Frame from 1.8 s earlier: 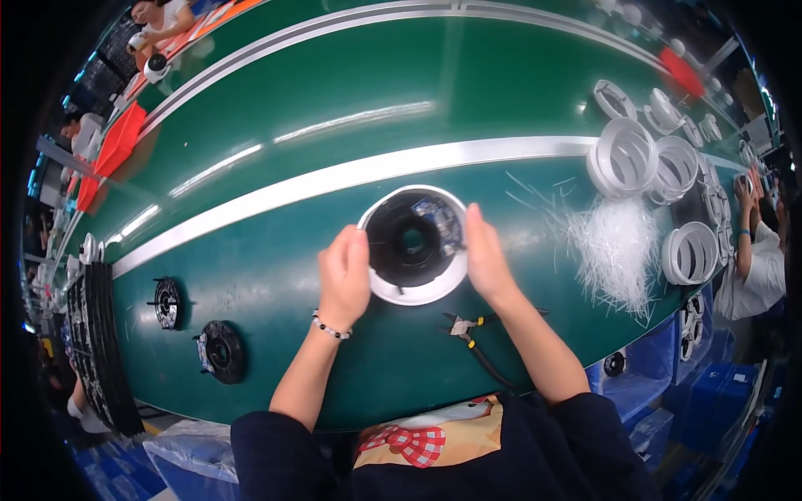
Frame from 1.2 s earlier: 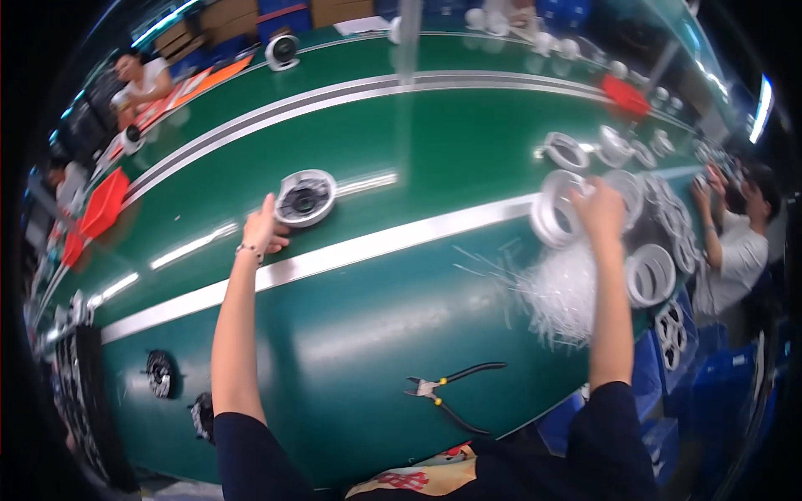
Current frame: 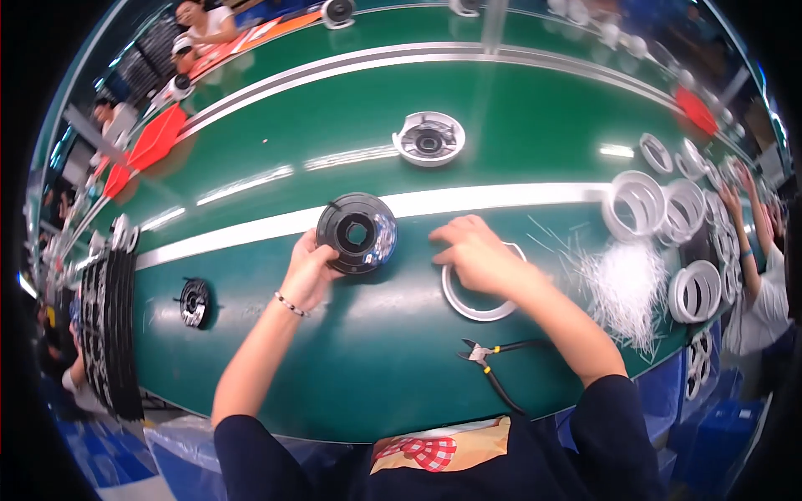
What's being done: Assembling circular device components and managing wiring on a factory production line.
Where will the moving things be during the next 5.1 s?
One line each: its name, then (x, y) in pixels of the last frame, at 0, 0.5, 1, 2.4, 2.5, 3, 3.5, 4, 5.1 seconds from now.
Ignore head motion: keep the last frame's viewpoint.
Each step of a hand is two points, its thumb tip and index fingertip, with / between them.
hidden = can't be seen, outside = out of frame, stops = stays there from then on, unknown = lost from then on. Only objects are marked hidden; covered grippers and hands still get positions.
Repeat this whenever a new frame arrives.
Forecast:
black disc with circuit board: (356, 233) (403, 224) (427, 239) (395, 251) (396, 254) (380, 260) (394, 261) (396, 263) (411, 146)
white plastic ring: (482, 282) (473, 264) (446, 257) (408, 283) (415, 283) (411, 258) (396, 261) (399, 264) (410, 144)
left hand: (337, 252)/(342, 227) (401, 251)/(393, 220) (407, 289)/(427, 221) (345, 228)/(403, 226) (356, 227)/(402, 224) (358, 229)/(410, 229) (352, 225)/(417, 227) (358, 223)/(419, 233) (325, 154)/(321, 147)
right hand: (457, 264)/(442, 260) (474, 306)/(487, 222) (448, 311)/(451, 224) (415, 327)/(419, 231) (423, 336)/(434, 227) (412, 306)/(457, 213) (396, 314)/(432, 215) (402, 319)/(428, 216) (612, 194)/(622, 176)

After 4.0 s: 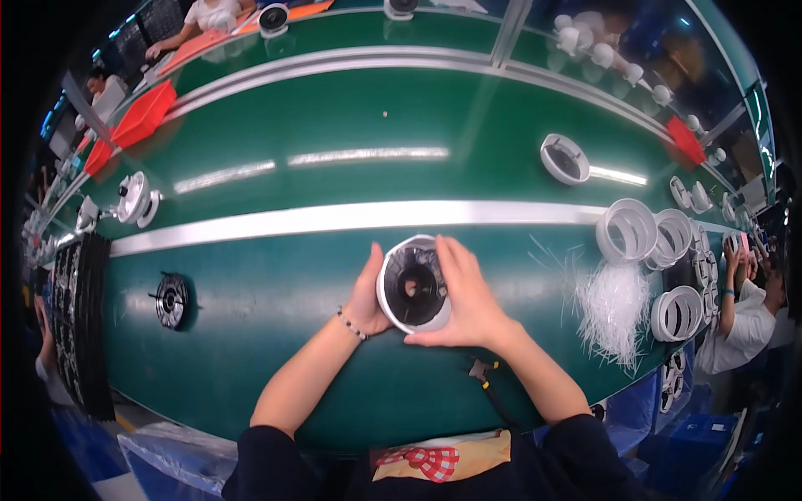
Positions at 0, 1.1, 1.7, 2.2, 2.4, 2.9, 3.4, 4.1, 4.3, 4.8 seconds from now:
black disc with circuit board: (415, 284) (438, 169) stops
black disc with circuit board: (172, 302) (172, 302) (172, 302) (253, 260) (309, 254) (364, 257) (383, 278) (389, 292) stops
white plastic ring: (416, 284) (437, 166) stops
white plastic ring: (628, 228) (634, 231) (626, 199) (447, 310) (419, 307) (424, 320) (410, 267) (432, 282) (427, 283) (397, 288)
left hand: (370, 240)/(428, 251) (332, 163)/(328, 155) (168, 287)/(162, 262) (242, 245)/(232, 241) (293, 234)/(294, 234) (341, 237)/(347, 230) (384, 291)/(371, 247) (329, 245)/(409, 263) (351, 254)/(405, 262) (346, 269)/(392, 256)
right hand: (413, 337)/(443, 237) (609, 219)/(618, 203) (655, 176)/(655, 169) (425, 315)/(417, 308) (431, 363)/(433, 354) (446, 355)/(416, 275) (404, 284)/(433, 224) (430, 307)/(455, 241) (423, 304)/(447, 244) (381, 338)/(436, 236)

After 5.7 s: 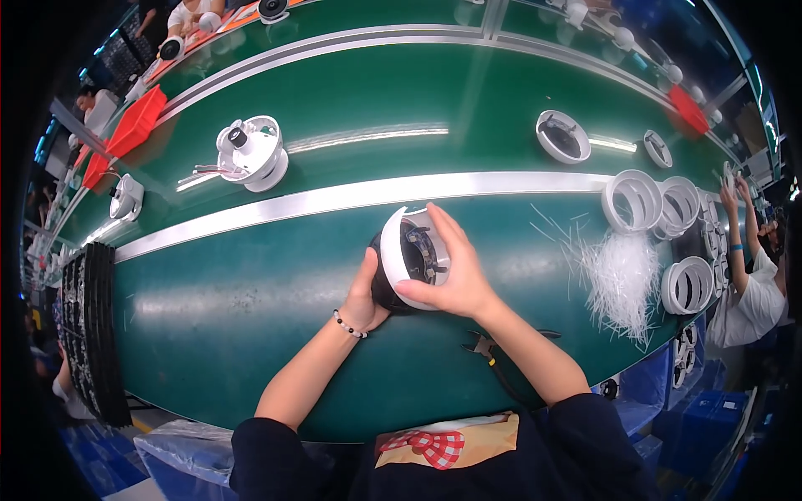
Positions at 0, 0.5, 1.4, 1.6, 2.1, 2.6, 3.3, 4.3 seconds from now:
black disc with circuit board: (406, 261) (398, 263) (417, 161) (444, 132) (590, 133) stops
white plastic ring: (415, 258) (398, 260) (423, 159) (446, 129) (592, 132) stops
left hand: (365, 243)/(410, 231) (340, 236)/(402, 218) (389, 141)/(409, 137) (402, 116)/(401, 119) (468, 330)/(473, 288) (444, 415)/(498, 383) (437, 423)/(492, 398) (443, 418)/(491, 394)
right hand: (399, 291)/(435, 203) (380, 299)/(427, 207) (452, 294)/(483, 216) (555, 330)/(579, 299) (585, 379)/(613, 365) (590, 390)/(594, 390) (556, 391)/(560, 400) (556, 399)/(556, 402)

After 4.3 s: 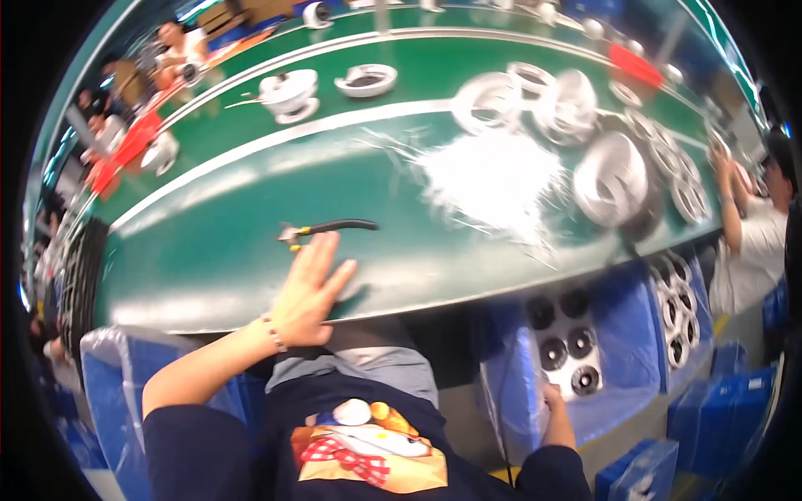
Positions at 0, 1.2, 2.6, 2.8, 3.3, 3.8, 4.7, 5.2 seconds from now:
black disc with circuit board: hidden (188, 242) (163, 225) (163, 225) (163, 225) (163, 225) (174, 217) (222, 192)
white plastic ring: hidden (456, 88) (456, 88) (456, 88) (456, 88) (456, 88) (460, 61) (275, 172)
black and yellow cutting pliers: (299, 237) (299, 237) (349, 97) (360, 91) (239, 242) (250, 269) stops
left hand: (316, 319)/(342, 267) (178, 229)/(185, 226) (346, 75)/(342, 78) (354, 73)/(351, 75) (365, 103)/(371, 107) (184, 177)/(193, 161) (159, 227)/(162, 206) (203, 176)/(207, 173)
right hand: (534, 383)/(535, 387) (180, 243)/(197, 200) (346, 106)/(369, 97) (356, 102)/(374, 93) (261, 255)/(257, 218) (256, 262)/(260, 218) (474, 29)/(480, 28) (260, 213)/(260, 208)

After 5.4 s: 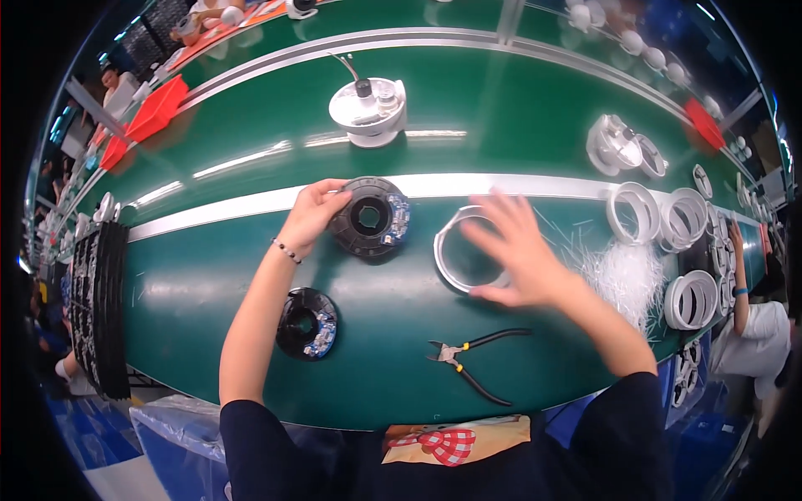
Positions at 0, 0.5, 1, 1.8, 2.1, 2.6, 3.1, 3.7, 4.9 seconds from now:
black disc with circuit board: (370, 218) (395, 224) (395, 225) (393, 239) (400, 243) (411, 243) (418, 251) (434, 223) (507, 134)
white plastic ring: (474, 250) (454, 247) (433, 225) (410, 238) (428, 238) (410, 242) (417, 252) (432, 222) (508, 131)
black and yellow cutting pliers: (459, 356) (459, 356) (459, 356) (459, 356) (459, 356) (459, 356) (459, 356) (459, 356) (577, 93)
left hand: (351, 192)/(356, 187) (378, 191)/(384, 184) (381, 225)/(397, 192) (356, 235)/(394, 207) (360, 240)/(398, 195) (345, 241)/(407, 195) (386, 246)/(416, 199) (389, 203)/(412, 185) (538, 87)/(532, 87)
right hand: (483, 286)/(473, 228) (464, 290)/(458, 200) (422, 277)/(468, 180) (402, 289)/(447, 181) (423, 274)/(448, 188) (399, 292)/(445, 187) (400, 306)/(450, 201) (423, 296)/(485, 203) (611, 118)/(593, 86)

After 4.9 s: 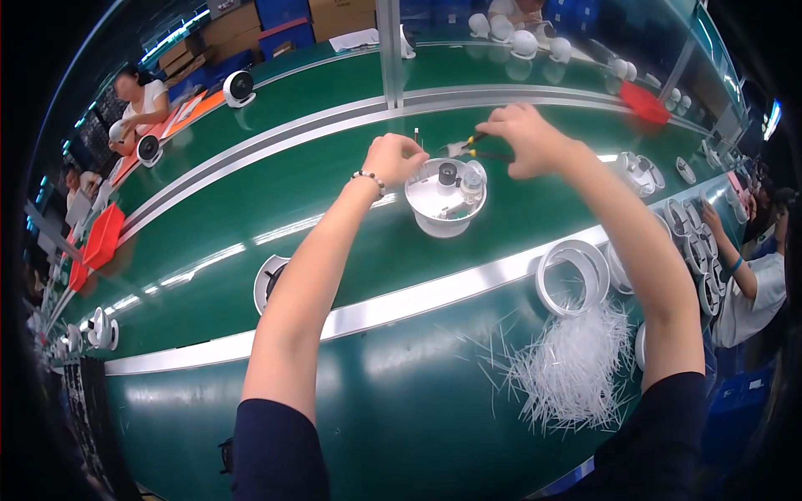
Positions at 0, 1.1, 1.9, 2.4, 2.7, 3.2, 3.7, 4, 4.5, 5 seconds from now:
black disc with circuit board: (228, 456) (228, 456) (228, 456) (228, 456) (228, 456) (251, 423) (257, 374) (224, 380) (229, 383) (215, 378)
white plastic ring: (573, 277) (573, 277) (573, 277) (573, 277) (573, 277) (568, 277) (581, 260) (415, 367) (301, 371) (313, 394)
black and yellow cutting pliers: (470, 148) (492, 156) (532, 156) (557, 379) (404, 480) (380, 482) stops
left hand: (422, 156)/(418, 157) (457, 138)/(452, 142) (491, 131)/(488, 133) (410, 288)/(417, 261) (206, 432)/(198, 401) (236, 418)/(238, 396) (278, 379)/(257, 333) (255, 381)/(222, 347) (243, 373)/(227, 352) (234, 371)/(217, 352)
right hand: (519, 163)/(487, 131) (535, 167)/(505, 137) (570, 174)/(549, 142) (578, 411)/(581, 346) outside/(426, 477) (556, 298)/(567, 276) (592, 227)/(588, 223) (398, 382)/(384, 373) (333, 428)/(317, 413) (351, 429)/(280, 359)

